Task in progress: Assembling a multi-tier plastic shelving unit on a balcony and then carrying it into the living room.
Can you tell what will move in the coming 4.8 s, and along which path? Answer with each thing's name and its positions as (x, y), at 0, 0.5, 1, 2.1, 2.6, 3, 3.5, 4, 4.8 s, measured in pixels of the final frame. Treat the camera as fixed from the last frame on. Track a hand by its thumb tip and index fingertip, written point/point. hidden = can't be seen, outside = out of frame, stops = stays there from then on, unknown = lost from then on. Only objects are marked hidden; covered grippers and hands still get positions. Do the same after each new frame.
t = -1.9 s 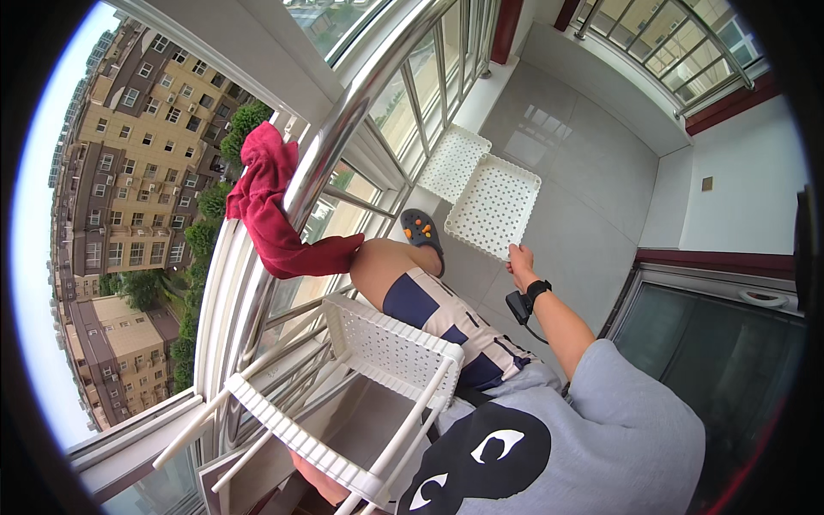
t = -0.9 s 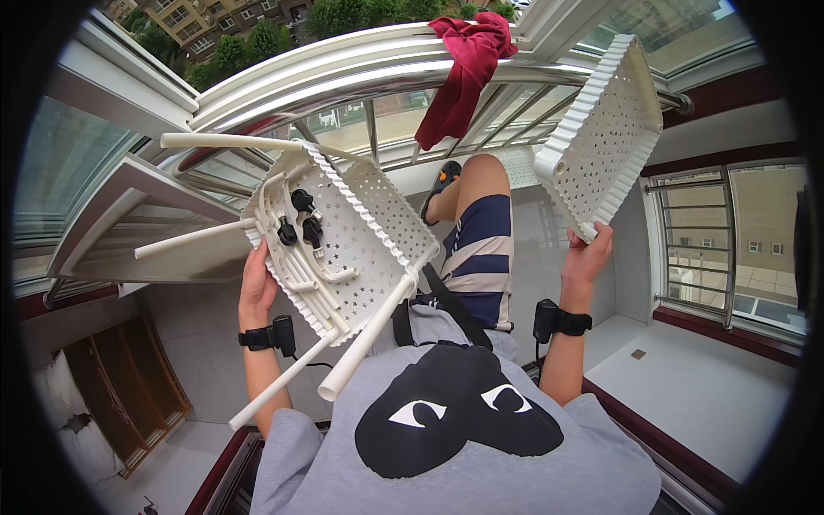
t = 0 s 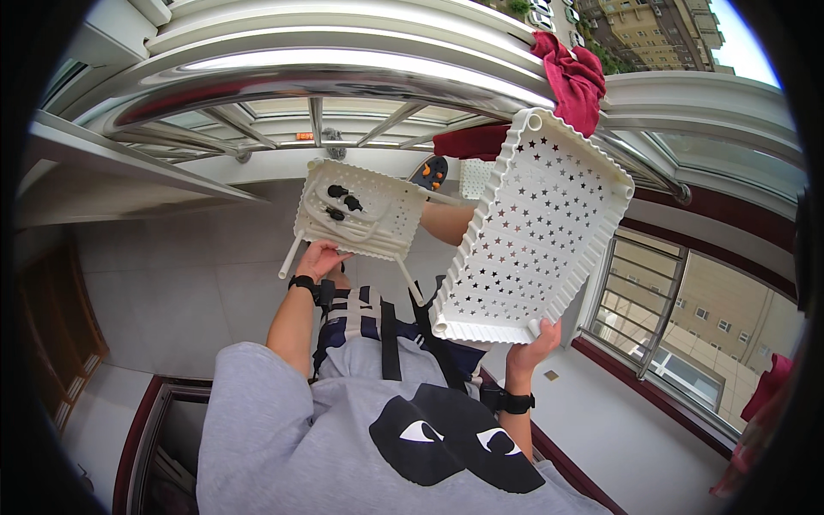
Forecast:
white star-perforated plastic tray: (538, 232) (532, 256) (433, 257) (482, 261) (434, 243) (401, 202) (400, 206) (383, 196) (383, 198)
white plastic shelving unit with poles: (360, 210) (343, 204) (352, 179) (364, 176) (342, 175) (299, 217) hidden hidden hidden
left hand: (333, 246)/(342, 237) (321, 240)/(330, 229) (345, 219)/(350, 215) (354, 210)/(361, 201) (347, 210)/(358, 204) (326, 222)/(337, 224) (312, 247)/(317, 234) (307, 245)/(309, 233) (269, 240)/(279, 215)
right hand: (545, 322)/(550, 302) (549, 333)/(544, 314) (508, 297)/(516, 285) (558, 331)/(551, 311) (523, 275)/(523, 264) (476, 184)/(479, 179) (484, 158)/(469, 158) (478, 138)/(467, 145) (479, 144)/(467, 143)

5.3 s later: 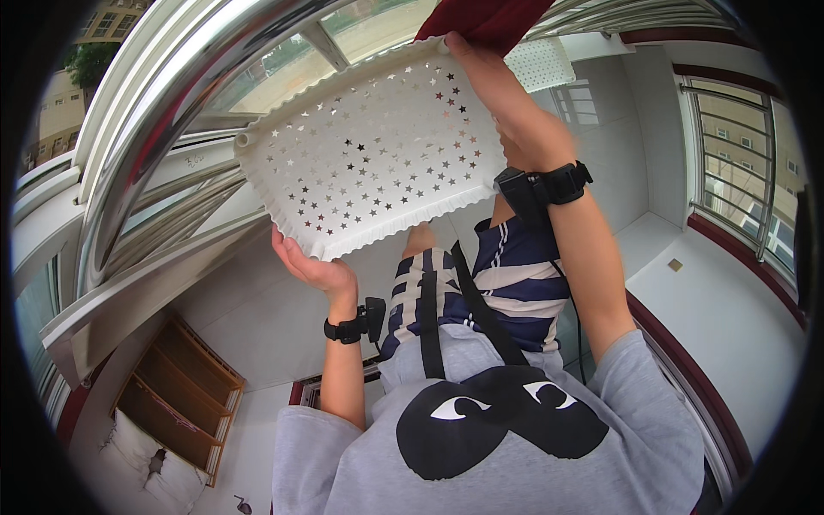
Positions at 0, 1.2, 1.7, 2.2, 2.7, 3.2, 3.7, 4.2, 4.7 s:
white star-perforated plastic tray: (371, 151) (356, 152) (368, 154) (367, 149) (362, 150) (373, 143) (363, 138) (356, 136) (355, 135)
left hand: (282, 243)/(276, 220) (296, 255)/(287, 239) (309, 258)/(314, 256) (302, 252)/(305, 244) (312, 274)/(307, 257) (301, 258)/(312, 253) (292, 253)/(298, 241) (282, 252)/(294, 244) (281, 253)/(296, 246)
right hand: (445, 41)/(438, 70) (473, 163)/(446, 161) (471, 168)/(461, 159) (463, 173)/(455, 159) (452, 173)/(454, 157) (460, 167)/(457, 153) (451, 164)/(448, 155) (446, 165)/(451, 154) (442, 165)/(446, 155)

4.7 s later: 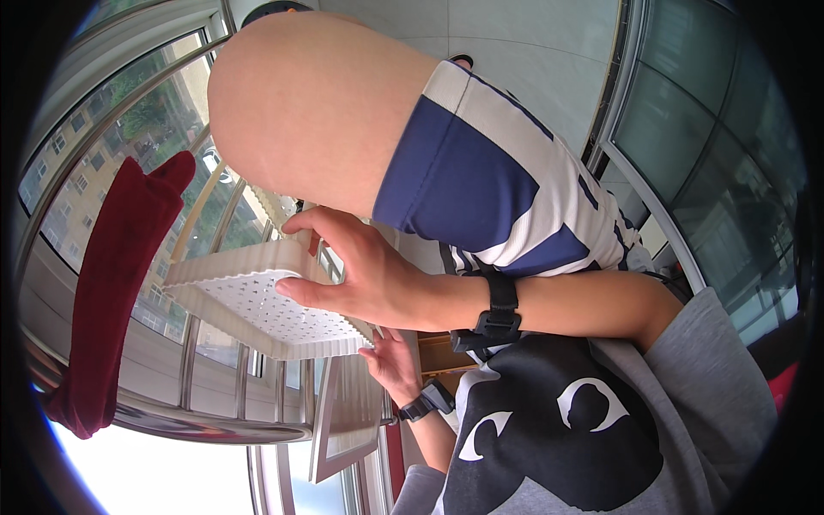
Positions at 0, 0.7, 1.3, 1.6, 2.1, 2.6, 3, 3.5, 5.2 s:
white star-perforated plastic tray: (268, 300) (264, 300) (266, 303) (289, 276) (300, 238) (303, 252) (309, 237) (314, 239) (306, 236)
left hand: (356, 353)/(367, 319) (355, 352)/(362, 317) (357, 345)/(368, 310) (361, 321)/(367, 285) (361, 291)/(369, 256) (369, 278)/(367, 250) (373, 279)/(371, 254) (376, 289)/(379, 270) (379, 301)/(373, 275)
right hand: (292, 292)/(295, 236) (290, 293)/(289, 231) (292, 275)/(295, 225) (314, 247)/(317, 196) (325, 192)/(325, 135) (309, 238)/(251, 202) (214, 205)/(193, 151) (188, 202)/(190, 153) (176, 203)/(178, 142)

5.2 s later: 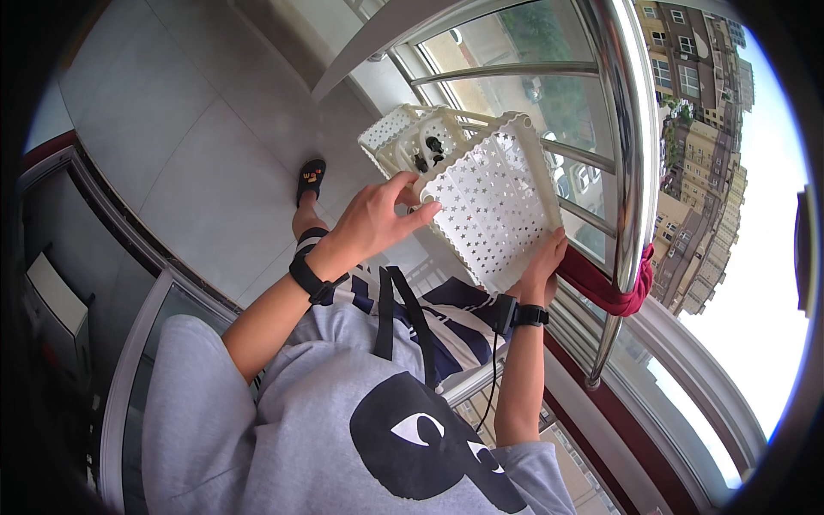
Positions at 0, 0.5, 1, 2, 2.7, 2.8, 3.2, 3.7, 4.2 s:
white star-perforated plastic tray: (492, 203) (495, 206) (497, 208) (490, 207) (486, 206) (479, 205) stops
left hand: (436, 210)/(417, 183) (436, 207)/(423, 184) (437, 210)/(424, 187) (433, 206)/(421, 185) (488, 110)/(465, 88) (512, 103)/(485, 92) (510, 101)/(487, 105) (496, 104)/(477, 92) (506, 99)/(480, 94)
right hand: (564, 231)/(551, 228) (563, 231)/(551, 231) (564, 231)/(551, 231) (566, 235)/(549, 227) (556, 227)/(531, 215) (554, 226)/(528, 213) (557, 227)/(517, 213) (552, 224)/(514, 215) (542, 228)/(521, 226)

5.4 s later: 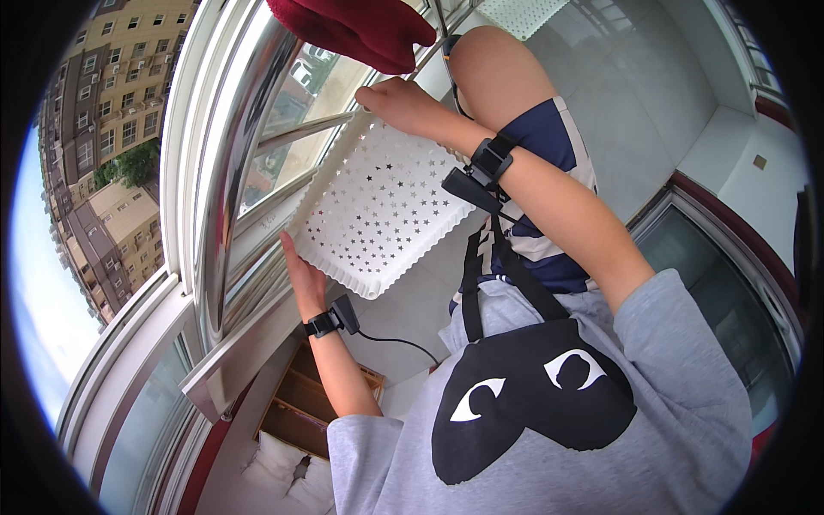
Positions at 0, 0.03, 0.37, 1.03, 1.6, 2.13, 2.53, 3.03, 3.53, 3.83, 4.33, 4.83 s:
white star-perforated plastic tray: (380, 206) (380, 204) (378, 206) (375, 205) (383, 210) (387, 247) (396, 248) (399, 249) (406, 245) (394, 234) (395, 216) (459, 238)
white plastic shelving unit with poles: hidden hidden hidden hidden hidden (340, 199) (349, 200) (354, 198) (363, 179) (348, 179) (357, 162) (414, 189)
left hand: (282, 233)/(303, 216) (282, 233)/(303, 216) (281, 235)/(301, 220) (277, 239)/(296, 226) (283, 243)/(300, 227) (332, 264)/(340, 241) (341, 264)/(355, 244) (334, 271)/(349, 244) (333, 257)/(333, 234) (311, 252)/(322, 227) (306, 245)/(322, 229) (398, 278)/(404, 266)
right hand: (361, 94)/(388, 116) (361, 94)/(387, 117) (359, 98)/(383, 120) (335, 109)/(365, 120) (344, 113)/(366, 104) (348, 268)/(339, 243) (356, 277)/(361, 244) (353, 270)/(363, 240) (343, 261)/(341, 239) (425, 203)/(417, 169) (483, 197)/(473, 169) (527, 197)/(515, 189)

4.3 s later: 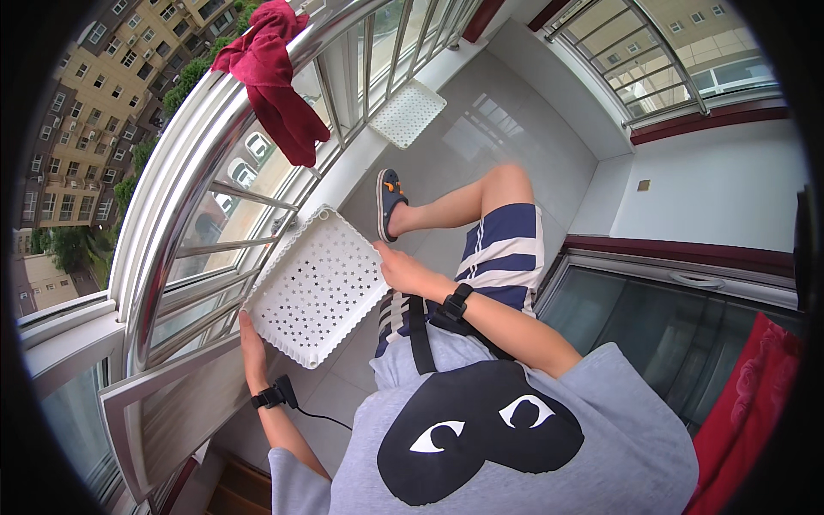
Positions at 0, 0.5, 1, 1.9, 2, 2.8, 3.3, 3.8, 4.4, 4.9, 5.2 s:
white star-perforated plastic tray: (317, 286) (371, 303) (451, 254) (546, 179) (536, 177) (501, 210) (488, 226) (484, 211) (487, 226) (493, 239) (499, 240)
white plastic shelving unit with poles: (286, 242) (330, 267) (404, 232) (460, 201) (453, 215) hidden hidden hidden (455, 198) (457, 209) (455, 214)
left hand: (242, 309)/(254, 305) (322, 343)/(326, 338) (432, 295)/(411, 278) (492, 220)/(485, 196) (477, 216)/(464, 197) unknown
right hand: (387, 264)/(377, 244) (422, 259)/(413, 258) (501, 221)/(491, 219) (573, 130)/(564, 134) (571, 123)/(562, 128) (558, 147)/(547, 152) (532, 168)/(524, 177) (530, 179)/(523, 190) (525, 187)/(524, 196) (530, 190)/(530, 197) (532, 190)/(532, 198)

